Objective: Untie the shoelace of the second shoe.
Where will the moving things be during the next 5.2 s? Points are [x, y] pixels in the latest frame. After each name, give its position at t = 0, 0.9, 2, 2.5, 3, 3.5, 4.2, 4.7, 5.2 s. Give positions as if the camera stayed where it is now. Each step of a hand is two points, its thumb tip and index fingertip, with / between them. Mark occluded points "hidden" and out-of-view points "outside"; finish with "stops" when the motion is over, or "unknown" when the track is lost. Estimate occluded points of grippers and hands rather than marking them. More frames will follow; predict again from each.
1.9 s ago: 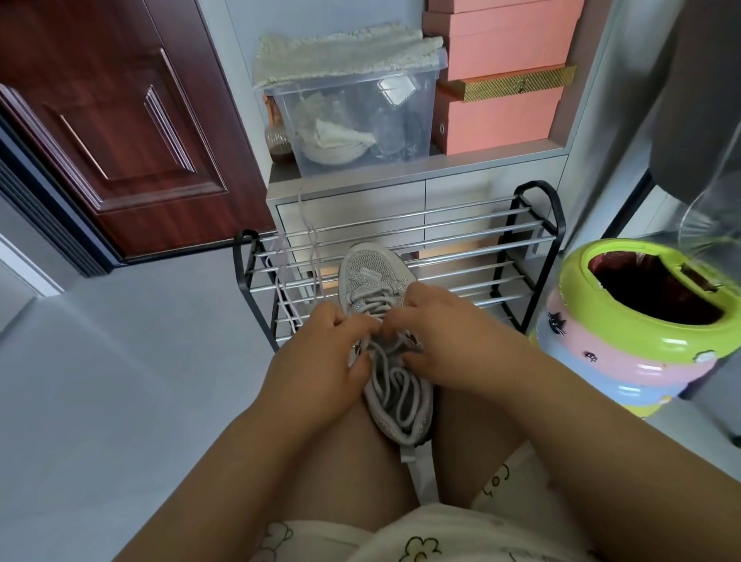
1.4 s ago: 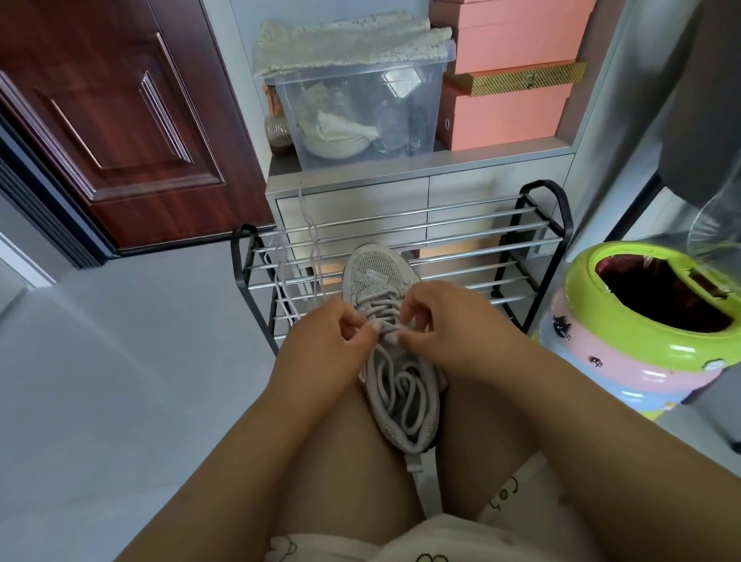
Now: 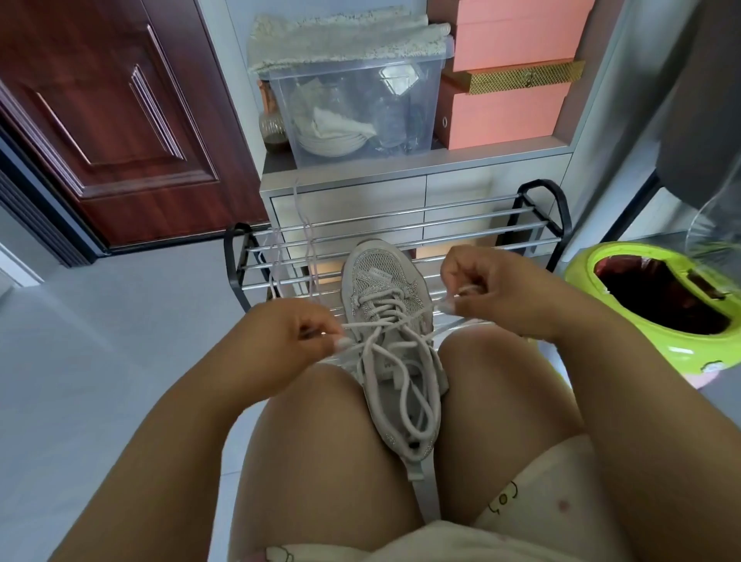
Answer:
grey shoelace: [389, 340] [387, 324] [389, 320] [385, 318] [385, 320] [382, 309] [383, 312] [388, 316] [385, 324]
left hand: [350, 337]/[348, 347] [350, 324]/[349, 346] [338, 304]/[342, 323] [353, 302]/[347, 327] [383, 322]/[366, 339] [315, 267]/[317, 297] [345, 293]/[337, 324] [352, 285]/[372, 301] [341, 291]/[357, 319]
right hand: [434, 310]/[449, 299] [411, 308]/[424, 298] [435, 280]/[456, 273] [412, 291]/[433, 315] [388, 336]/[425, 338] [416, 293]/[455, 316] [435, 299]/[444, 315] [419, 284]/[420, 289] [377, 312]/[405, 315]

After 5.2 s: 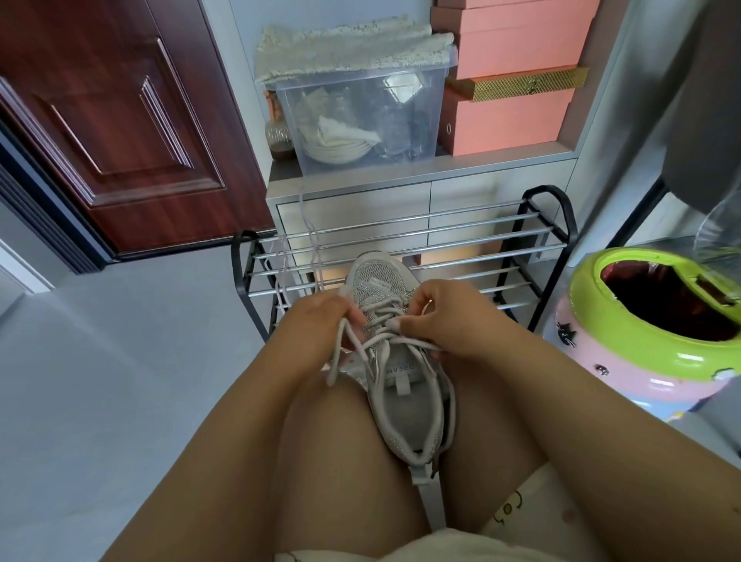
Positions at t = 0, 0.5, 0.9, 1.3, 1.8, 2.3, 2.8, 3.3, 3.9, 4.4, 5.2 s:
grey shoelace: [390, 331] [396, 335] [398, 333] [397, 331] [393, 326] [391, 332] [391, 328] [390, 327] [388, 325] [387, 321] [383, 315]
left hand: [346, 299]/[363, 326] [389, 328]/[381, 324] [379, 322]/[375, 337] [385, 309]/[382, 317] [330, 290]/[328, 297] [378, 329]/[359, 352] [352, 316]/[350, 335] [353, 319]/[350, 335] [379, 325]/[363, 347] [335, 311]/[342, 331] [341, 298]/[352, 322]
right hand: [383, 320]/[410, 323] [403, 307]/[413, 322] [409, 295]/[421, 292] [409, 306]/[410, 295] [454, 287]/[467, 279] [403, 334]/[418, 340] [430, 308]/[439, 305] [429, 291]/[447, 308] [400, 322]/[418, 331] [413, 313]/[427, 323] [399, 317]/[424, 318]

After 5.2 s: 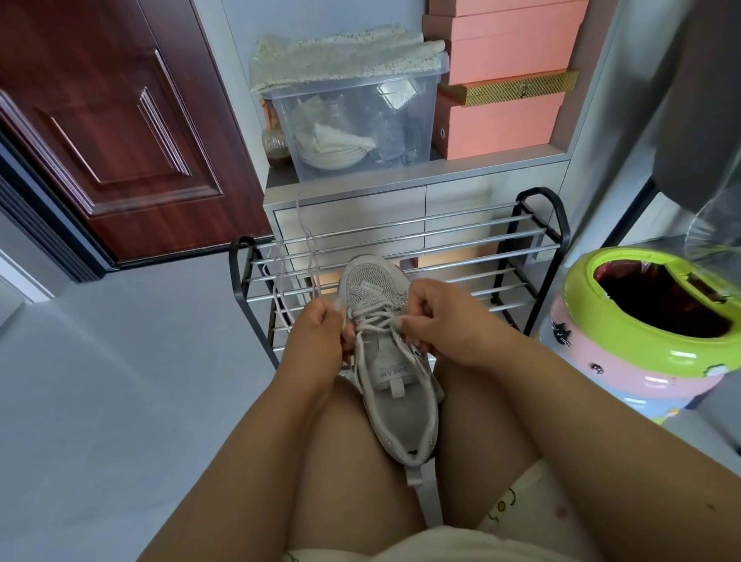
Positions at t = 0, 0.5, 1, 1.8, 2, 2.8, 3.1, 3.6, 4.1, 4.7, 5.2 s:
left hand: [337, 301]/[347, 325] [347, 304]/[354, 320] [366, 309]/[366, 321] [366, 309]/[363, 324] [369, 300]/[366, 313] [322, 297]/[322, 311] [352, 316]/[353, 335] [349, 314]/[345, 333] [333, 317]/[341, 313] [345, 300]/[339, 311] [282, 283]/[289, 274]
right hand: [394, 319]/[418, 320] [393, 303]/[407, 309] [383, 313]/[400, 314] [377, 323]/[393, 326] [393, 308]/[402, 316] [440, 293]/[448, 286] [409, 298]/[418, 298] [396, 310]/[427, 323] [409, 292]/[415, 283] [401, 290]/[419, 307] [456, 246]/[457, 266]

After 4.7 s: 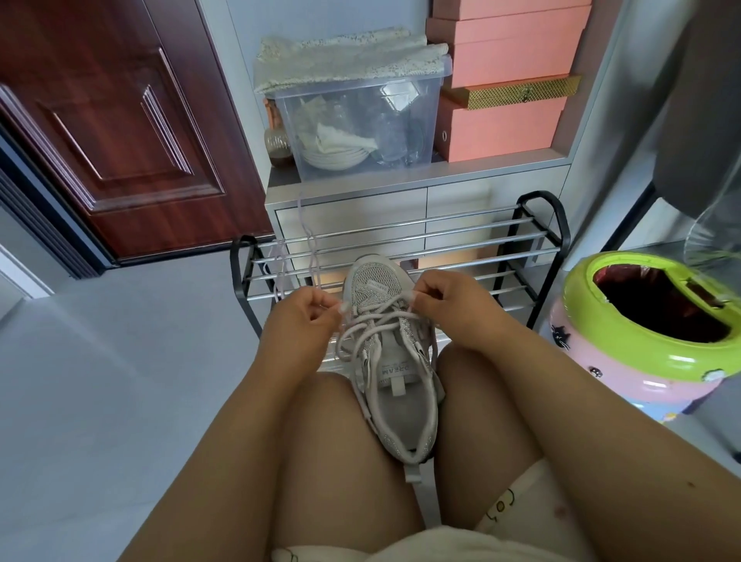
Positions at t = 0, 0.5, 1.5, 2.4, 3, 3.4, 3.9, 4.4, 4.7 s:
grey shoelace: [377, 319] [381, 315] [377, 314] [376, 312] [375, 310] [379, 308] [378, 308] [385, 332] [380, 319]
left hand: [346, 299]/[340, 310] [283, 281]/[291, 272] [345, 294]/[351, 331] [362, 305]/[362, 323] [323, 291]/[329, 316] [367, 303]/[363, 334] [352, 312]/[363, 326] [330, 252]/[377, 323] [381, 301]/[364, 302]
right hand: [402, 291]/[420, 307] [457, 248]/[458, 267] [395, 302]/[411, 313] [392, 318]/[412, 319] [418, 292]/[423, 298] [394, 312]/[409, 315] [420, 287]/[422, 289] [416, 252]/[414, 300] [377, 295]/[393, 305]

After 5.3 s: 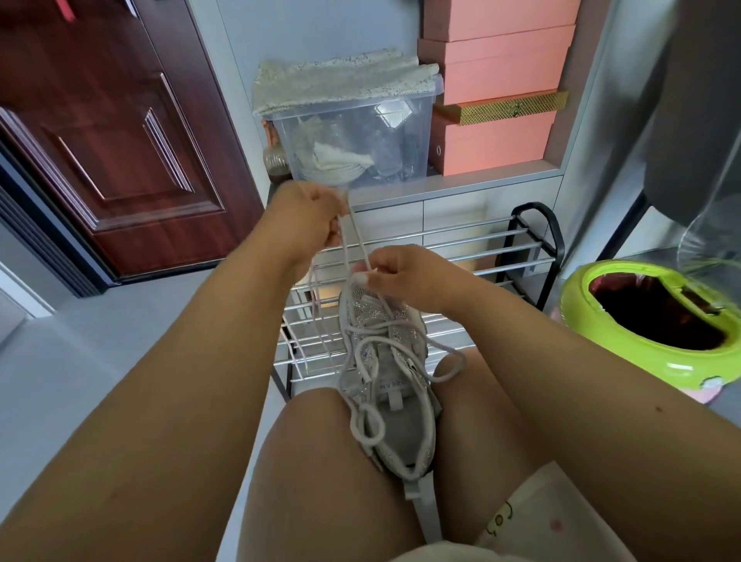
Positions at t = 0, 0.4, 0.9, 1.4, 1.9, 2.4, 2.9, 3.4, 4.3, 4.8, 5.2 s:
grey shoelace: [373, 307] [383, 263] [370, 272] [368, 246] [389, 243] [376, 249] [382, 268] [384, 271] [376, 272] [379, 258] [392, 222]
left hand: [338, 198]/[347, 213] [375, 238]/[396, 257] [358, 201]/[377, 213] [355, 220]/[369, 231] [384, 252]/[401, 269] [365, 219]/[378, 230] [373, 287]/[381, 288] [376, 265]/[384, 280] [372, 269]/[386, 277] [379, 255]/[389, 269] [271, 184]/[288, 194]
right hand: [351, 273]/[354, 282] [389, 172]/[382, 188] [361, 264]/[361, 285] [372, 223]/[366, 236] [381, 195]/[375, 217] [359, 284]/[381, 299] [378, 262]/[377, 279] [384, 258]/[385, 267] [384, 241]/[373, 258] [365, 233]/[366, 248] [455, 246]/[457, 265]

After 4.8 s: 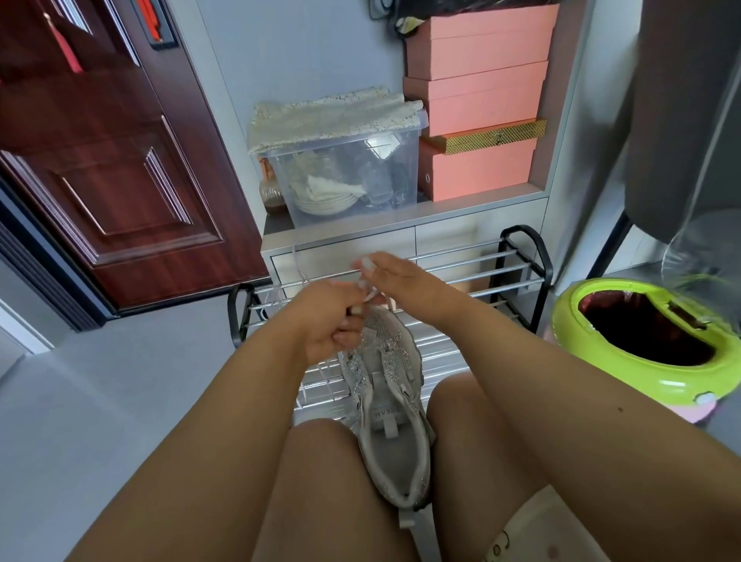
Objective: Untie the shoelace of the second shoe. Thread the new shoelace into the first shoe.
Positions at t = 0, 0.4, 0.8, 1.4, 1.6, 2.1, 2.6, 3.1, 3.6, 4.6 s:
grey mesh sneaker: [387, 404] [387, 404] [387, 404] [387, 404] [387, 404] [387, 404] [387, 404] [387, 404] [387, 407] [400, 430]
grey shoelace: [369, 290] [380, 254] [463, 262] [549, 300] [598, 301] [658, 277] hidden hidden hidden hidden
left hand: [369, 286]/[379, 300] [265, 223]/[280, 232] [443, 243]/[453, 258] [546, 267]/[554, 279] [578, 260]/[595, 268] [608, 245]/[605, 260] [535, 258]/[536, 276] [403, 273]/[411, 281] [375, 377]/[360, 387] [364, 405]/[356, 410]
right hand: [354, 267]/[356, 280] [442, 274]/[445, 292] [447, 232]/[451, 236] [544, 258]/[536, 280] [591, 264]/[586, 268] [683, 245]/[680, 250] [589, 289]/[590, 299] [405, 290]/[416, 300] [384, 385]/[392, 365] [434, 394]/[416, 383]

